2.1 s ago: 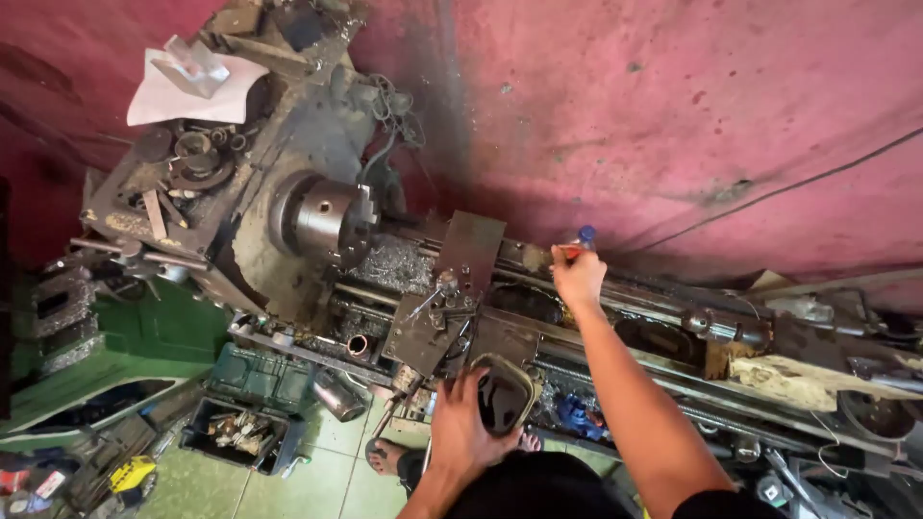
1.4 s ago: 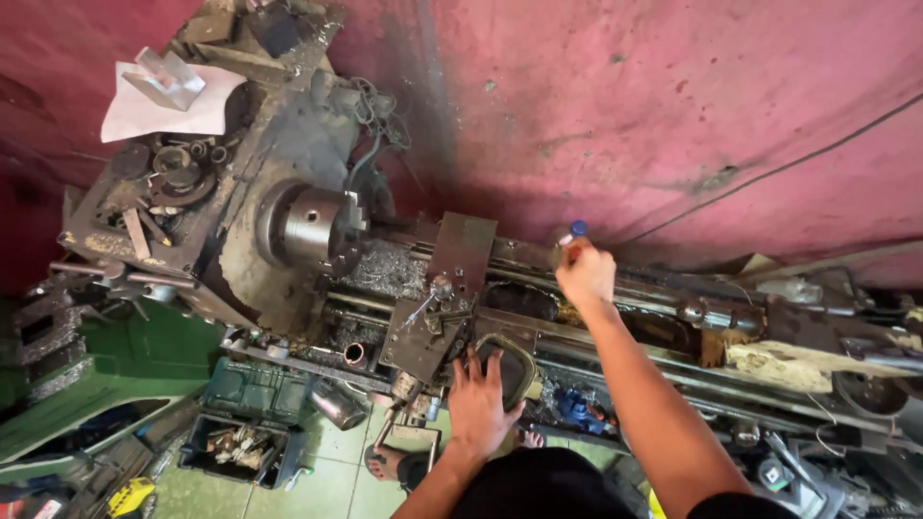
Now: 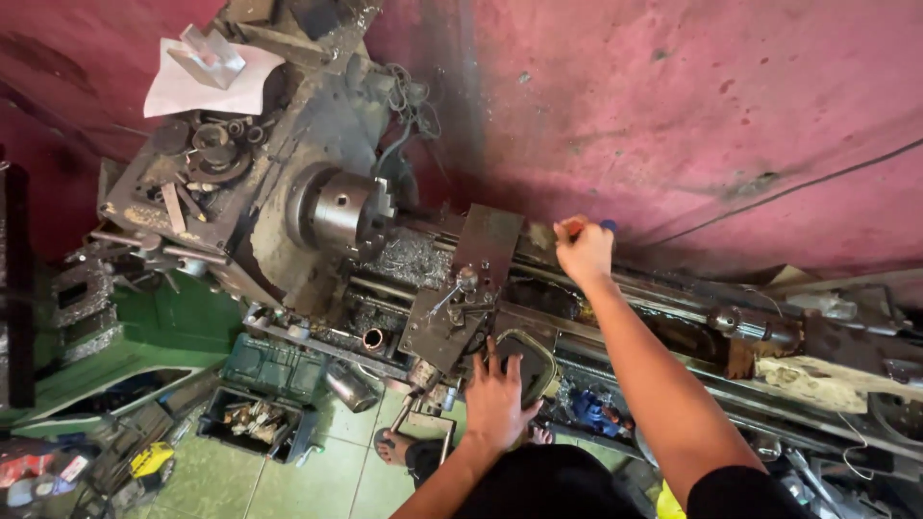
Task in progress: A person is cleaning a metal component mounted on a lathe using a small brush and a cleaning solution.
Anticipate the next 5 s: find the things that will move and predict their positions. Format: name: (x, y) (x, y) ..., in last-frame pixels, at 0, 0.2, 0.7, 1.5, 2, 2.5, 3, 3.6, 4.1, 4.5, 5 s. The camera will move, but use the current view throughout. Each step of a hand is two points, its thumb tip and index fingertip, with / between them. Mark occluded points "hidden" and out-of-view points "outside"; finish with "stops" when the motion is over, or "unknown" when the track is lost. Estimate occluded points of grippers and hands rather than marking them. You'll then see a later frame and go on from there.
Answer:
small red-handled brush: (558, 231) (561, 225) (544, 237) (538, 249) (561, 262) (573, 275) (553, 279) (565, 281) (561, 266) (552, 264) (566, 263)
right hand: (560, 225)/(562, 230) (565, 218)/(568, 224) (539, 226)/(543, 254) (534, 248)/(533, 255) (567, 271)/(562, 271) (572, 269)/(572, 269) (556, 277)/(550, 276) (575, 286)/(563, 275) (564, 263)/(565, 261) (551, 267)/(552, 263) (572, 267)/(553, 265)

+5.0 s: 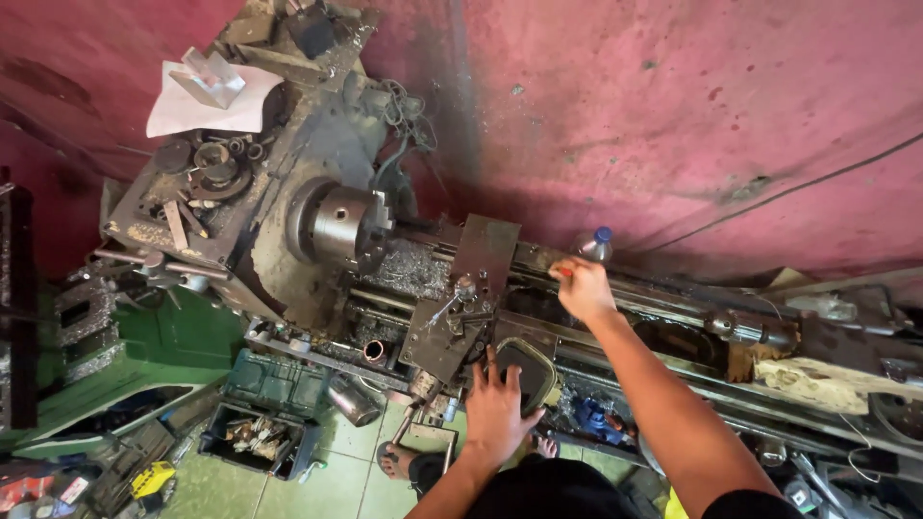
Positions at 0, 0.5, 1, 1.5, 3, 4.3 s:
small red-handled brush: (562, 270) (548, 277) (576, 258) (574, 258) (568, 253) (581, 235)
right hand: (568, 274)/(550, 272) (557, 297)/(541, 285) (573, 250)/(572, 257) (571, 258)/(569, 257) (561, 245)/(561, 251) (586, 228)/(584, 236)

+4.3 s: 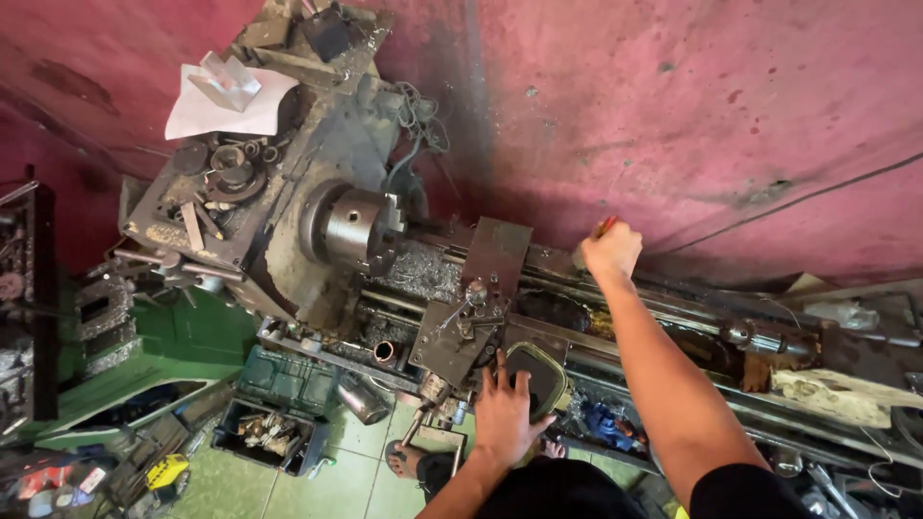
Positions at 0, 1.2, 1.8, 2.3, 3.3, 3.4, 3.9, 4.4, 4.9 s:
small red-handled brush: (594, 239) (607, 263) (582, 257) (559, 243) (562, 253) (560, 255) (540, 282) (571, 278) (550, 276)
right hand: (600, 232)/(598, 241) (611, 259)/(606, 264) (578, 248)/(579, 255) (554, 234)/(552, 245) (553, 248)/(556, 251) (549, 253)/(552, 258) (542, 282)/(532, 280) (577, 285)/(568, 284) (542, 275)/(540, 278)

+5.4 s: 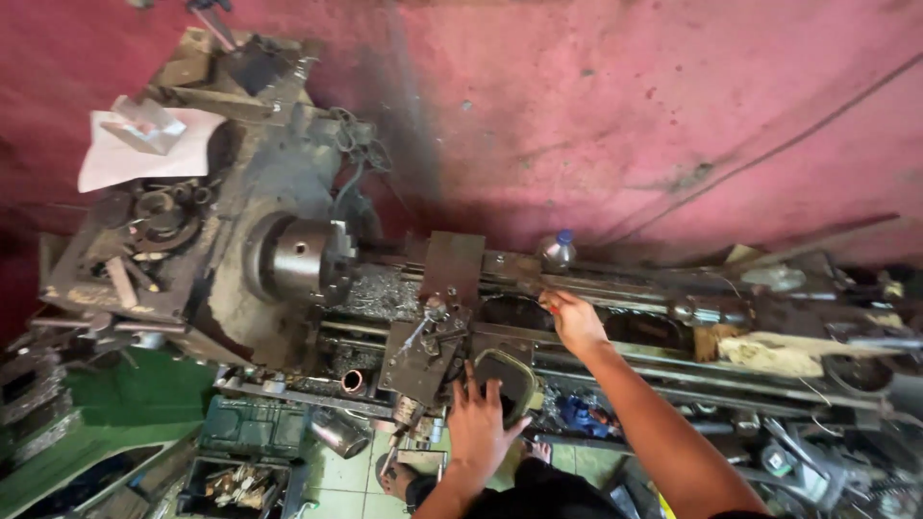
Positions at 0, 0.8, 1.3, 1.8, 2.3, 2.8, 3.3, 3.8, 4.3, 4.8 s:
small red-handled brush: (541, 293) (597, 295) (580, 293) (572, 295) (580, 309) (603, 294) (620, 305) (615, 321) (594, 285) (566, 279)
right hand: (562, 313)/(540, 298) (605, 288)/(602, 293) (581, 294)/(579, 291) (574, 291)/(573, 294) (576, 304)/(573, 310) (604, 284)/(599, 291) (621, 297)/(617, 299) (614, 312)/(601, 323) (601, 273)/(599, 282) (565, 278)/(562, 289)

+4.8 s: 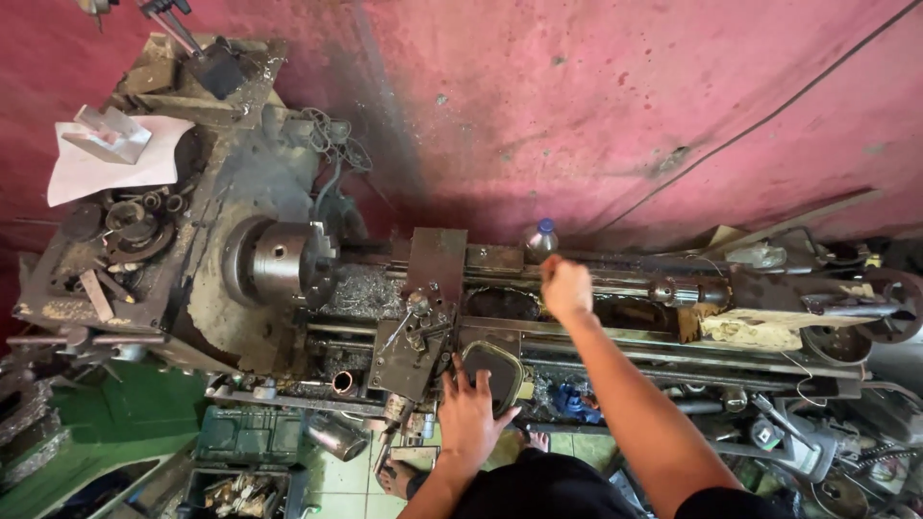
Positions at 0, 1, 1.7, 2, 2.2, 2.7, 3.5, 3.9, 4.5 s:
small red-handled brush: (549, 268) (562, 256) (562, 261) (608, 260) (608, 259) (608, 256) (607, 252) (627, 274) (662, 312)
right hand: (549, 267)/(547, 279) (558, 252)/(555, 257) (558, 250)/(566, 254) (615, 257)/(613, 252) (587, 260)/(585, 258) (594, 259)/(594, 254) (613, 247)/(600, 251) (587, 252)/(585, 261) (663, 304)/(658, 310)

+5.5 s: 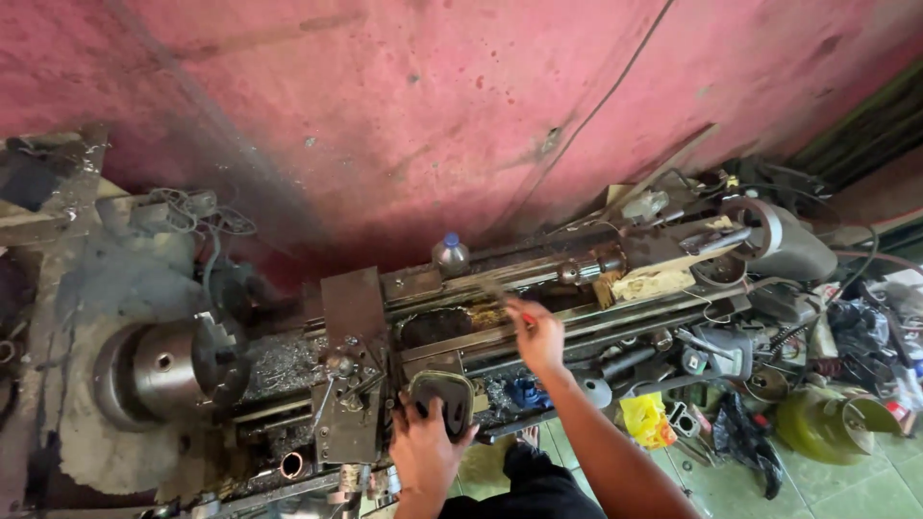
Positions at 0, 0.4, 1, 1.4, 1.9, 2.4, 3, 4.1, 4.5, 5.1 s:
small red-handled brush: (512, 306) (522, 300) (557, 296) (473, 302) (467, 285) (460, 269) (452, 263) (505, 262) (507, 275) (512, 267)
right hand: (513, 311)/(508, 307) (524, 306)/(522, 301) (558, 295)/(556, 294) (471, 298)/(472, 298) (504, 254)/(499, 253) (458, 267)/(458, 269) (456, 263)/(453, 270) (508, 247)/(509, 241) (499, 259)/(513, 251) (510, 251)/(513, 247)

